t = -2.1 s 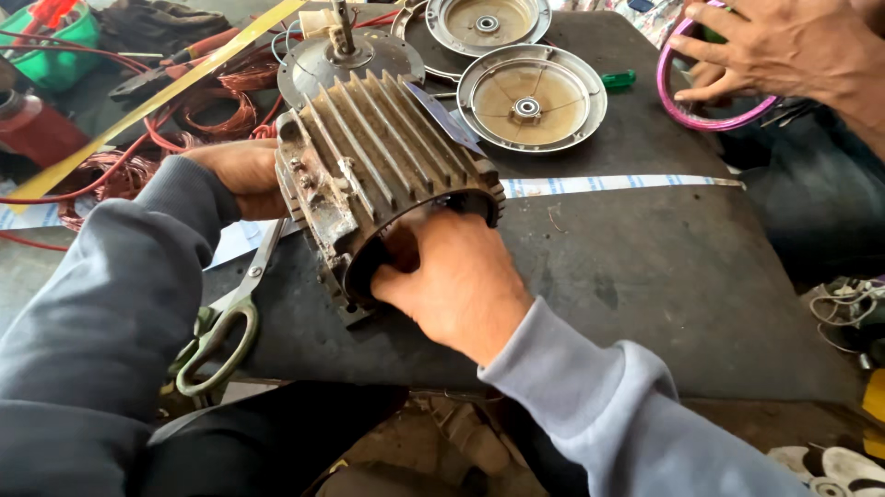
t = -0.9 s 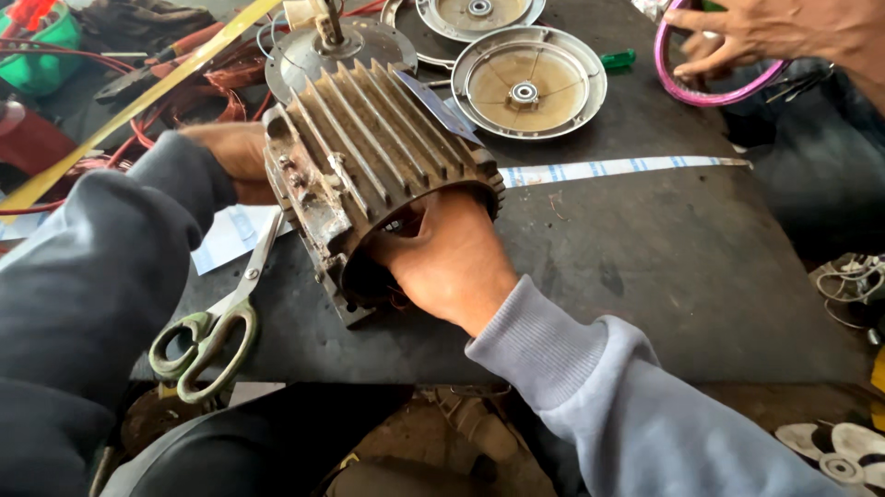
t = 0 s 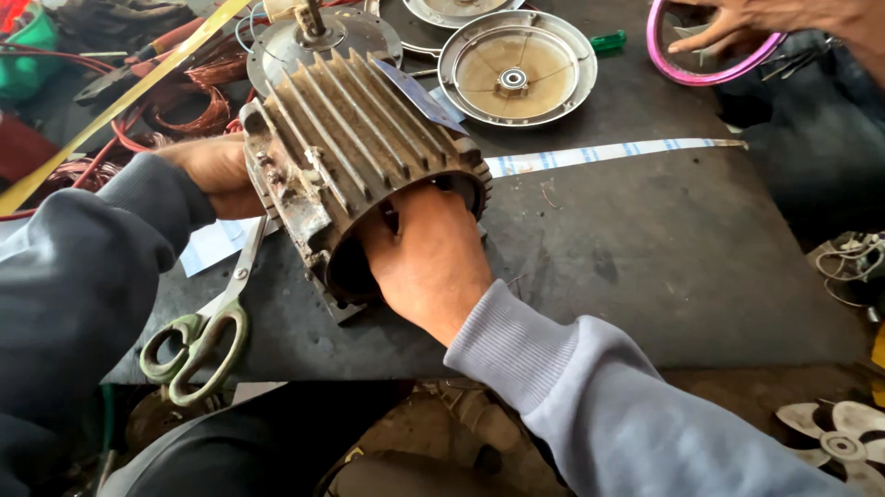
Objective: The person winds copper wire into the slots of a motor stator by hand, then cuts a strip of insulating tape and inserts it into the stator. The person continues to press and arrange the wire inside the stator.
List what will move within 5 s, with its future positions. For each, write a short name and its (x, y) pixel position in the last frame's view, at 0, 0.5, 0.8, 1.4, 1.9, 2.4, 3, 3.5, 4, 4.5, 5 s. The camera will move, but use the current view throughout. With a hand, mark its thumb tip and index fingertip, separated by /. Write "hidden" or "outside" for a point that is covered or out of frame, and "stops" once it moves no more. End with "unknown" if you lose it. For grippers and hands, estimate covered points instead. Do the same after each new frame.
left hand: (293, 162)/(332, 159) (299, 170)/(335, 170) (294, 166)/(332, 165) (303, 170)/(329, 170) (305, 169)/(326, 166) (306, 169)/(337, 164) (303, 164)/(326, 159) (297, 166)/(334, 169) (295, 174)/(319, 170) (296, 179)/(328, 174) (315, 150)/(341, 149)
right hand: (365, 219)/(376, 209) (354, 220)/(373, 197) (367, 226)/(379, 207) (374, 245)/(389, 216) (360, 233)/(380, 209) (360, 231)/(379, 213) (346, 233)/(383, 199) (363, 237)/(372, 206) (362, 239)/(377, 220) (368, 249)/(385, 212) (377, 247)/(389, 204)

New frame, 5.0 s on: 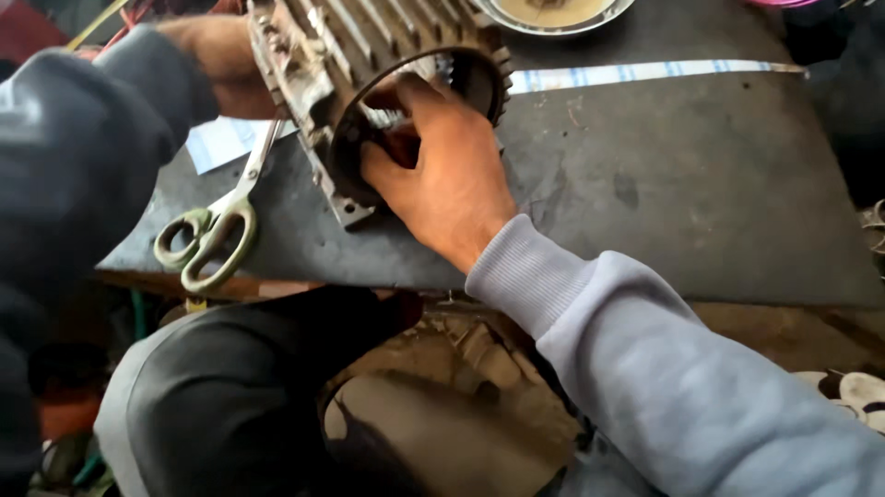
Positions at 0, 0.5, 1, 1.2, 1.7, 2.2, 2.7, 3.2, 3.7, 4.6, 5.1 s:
finned metal motor stator housing: (380, 69) (375, 75) (376, 70) (374, 69) (371, 68) (362, 64) (362, 62) (366, 62) stops
copper wire coil: (401, 141) (389, 114) hidden hidden hidden (383, 120) hidden hidden hidden hidden hidden
left hand: (315, 53)/(345, 57) (318, 60)/(357, 64) (317, 59)/(352, 68) (317, 67)/(350, 68) (311, 48)/(346, 64) (310, 49)/(349, 63) (304, 54)/(347, 61) (308, 52)/(345, 65) (298, 47)/(346, 60) (296, 47)/(349, 54) (308, 49)/(345, 46)
right hand: (370, 151)/(385, 106) (371, 154)/(383, 152) (354, 154)/(363, 128) (346, 148)/(367, 137) (345, 153)/(361, 137) (357, 163)/(356, 141) (333, 130)/(357, 112) (335, 132)/(358, 135) (335, 133)/(355, 118) (325, 132)/(343, 131) (338, 131)/(354, 117)

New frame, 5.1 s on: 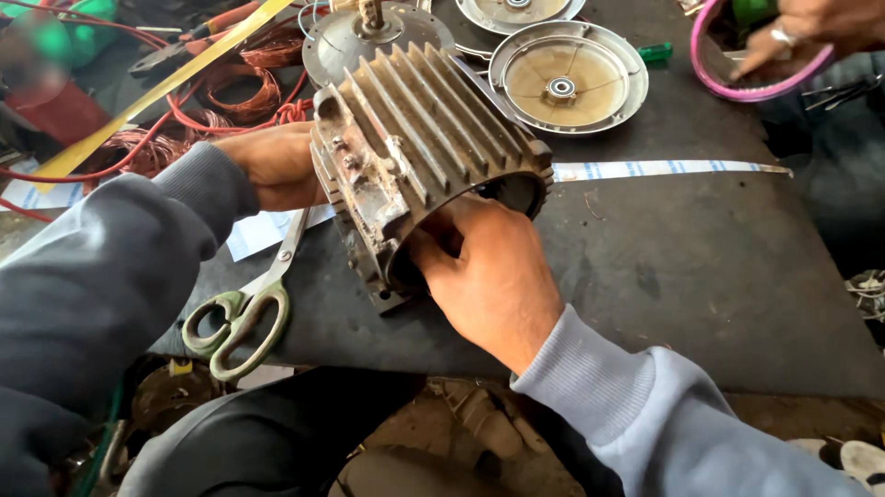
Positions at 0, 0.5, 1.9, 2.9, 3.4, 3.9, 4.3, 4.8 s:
left hand: (364, 147)/(393, 143) (360, 151)/(397, 160) (368, 165)/(395, 165) (367, 158)/(389, 160) (366, 168)/(393, 166) (374, 165)/(397, 163) stops
right hand: (406, 238)/(417, 222) (406, 245)/(422, 242) (433, 248)/(441, 241) (429, 240)/(444, 224) (415, 240)/(439, 234) (430, 237)/(429, 219) (437, 224)/(440, 212) (434, 243)/(439, 251)

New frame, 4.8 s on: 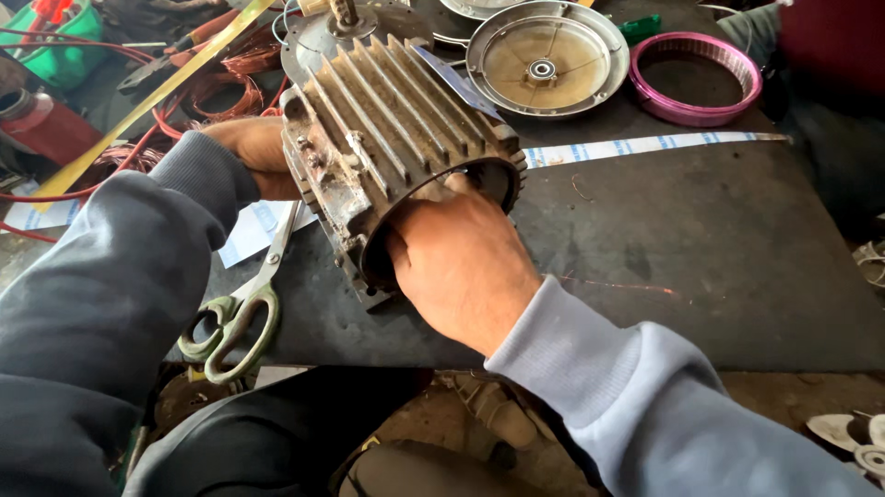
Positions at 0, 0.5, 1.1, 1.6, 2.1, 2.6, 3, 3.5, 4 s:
finned metal motor stator housing: (398, 160) (397, 159) (392, 162) (379, 155) (393, 135) (391, 157) (354, 204) (444, 157) (507, 183)
left hand: (345, 159)/(370, 160) (349, 156)/(375, 159) (341, 156)/(366, 156) (323, 143)/(355, 145) (344, 144)/(365, 126) (340, 186)/(352, 144) (339, 209)/(355, 182) (382, 170)/(406, 161) (428, 153)/(428, 164)
right hand: (392, 237)/(401, 244) (400, 244)/(399, 213) (388, 242)/(406, 222) (443, 172)/(476, 135) (470, 112)/(487, 68) (439, 122)/(447, 59) (408, 213)/(356, 140) (522, 121)/(551, 94) (595, 214)/(617, 180)

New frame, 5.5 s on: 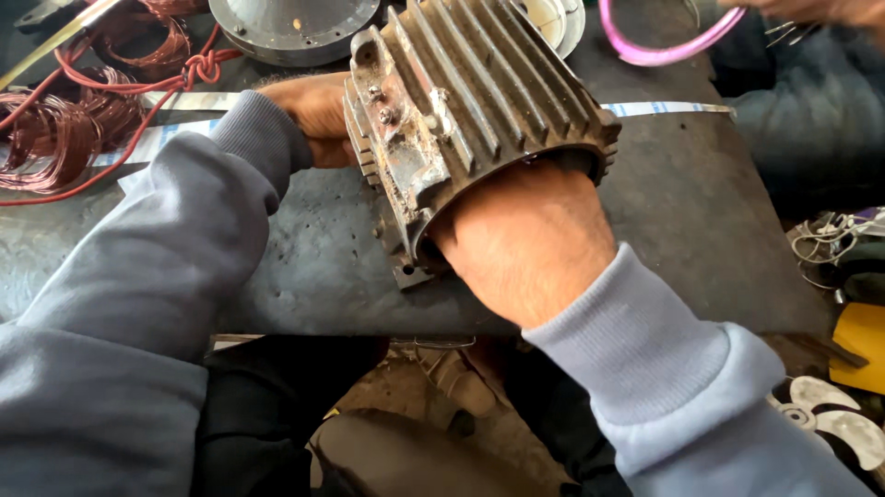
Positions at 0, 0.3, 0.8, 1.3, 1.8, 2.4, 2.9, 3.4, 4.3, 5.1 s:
finned metal motor stator housing: (473, 127) (481, 126) (477, 127) (470, 134) (471, 140) (466, 141) (469, 142) (473, 138) (477, 140) (484, 142)
left hand: (403, 122)/(429, 118) (407, 121)/(416, 121) (410, 117)/(439, 114) (403, 127)/(433, 122) (386, 120)/(417, 129) (384, 126)/(408, 129) (383, 124)/(418, 128) (388, 124)/(397, 133) (402, 119)/(433, 124) (401, 109)/(440, 118)
right hand: (439, 217)/(457, 207) (457, 253)/(474, 238) (470, 242)/(471, 222) (464, 238)/(467, 217) (474, 226)/(480, 201) (480, 240)/(483, 202) (478, 246)/(483, 200) (476, 229)/(488, 201) (461, 237)/(476, 214) (469, 217)/(478, 201)

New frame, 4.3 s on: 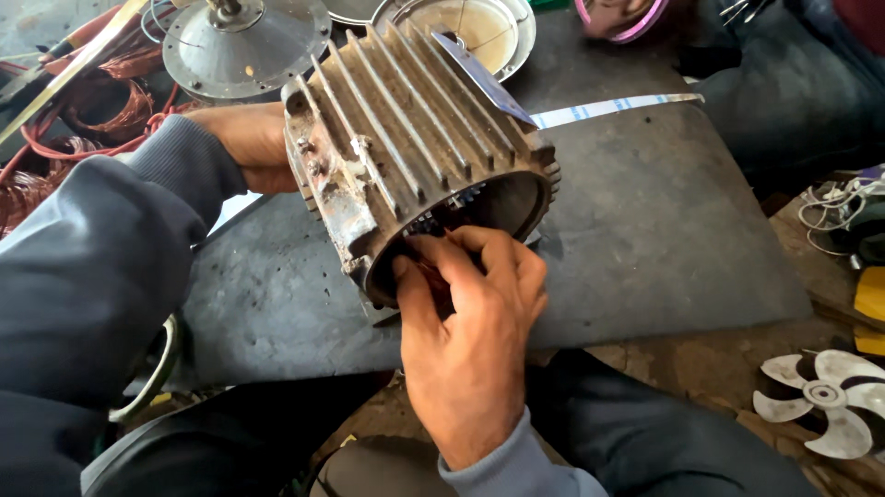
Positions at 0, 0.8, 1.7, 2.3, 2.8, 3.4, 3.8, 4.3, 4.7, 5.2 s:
copper wire coil: (434, 276) (441, 268) (434, 253) (436, 212) (451, 210) (454, 217) (458, 223) (443, 242) (435, 256) (434, 207)
left hand: (347, 153)/(385, 152) (343, 144)/(390, 146) (362, 133)/(396, 143) (359, 149)/(388, 153) (356, 146)/(388, 144) (351, 133)/(369, 147) (345, 144)/(374, 150) (350, 149)/(386, 156) (373, 141)/(399, 155) (371, 142)/(400, 155)
right hand: (400, 268)/(413, 243) (405, 247)/(414, 230) (400, 245)/(411, 226) (398, 245)/(402, 218) (403, 247)/(405, 219) (397, 246)/(394, 222) (407, 253)/(403, 223) (408, 270)/(414, 250) (401, 256)/(420, 218) (395, 257)/(391, 225)

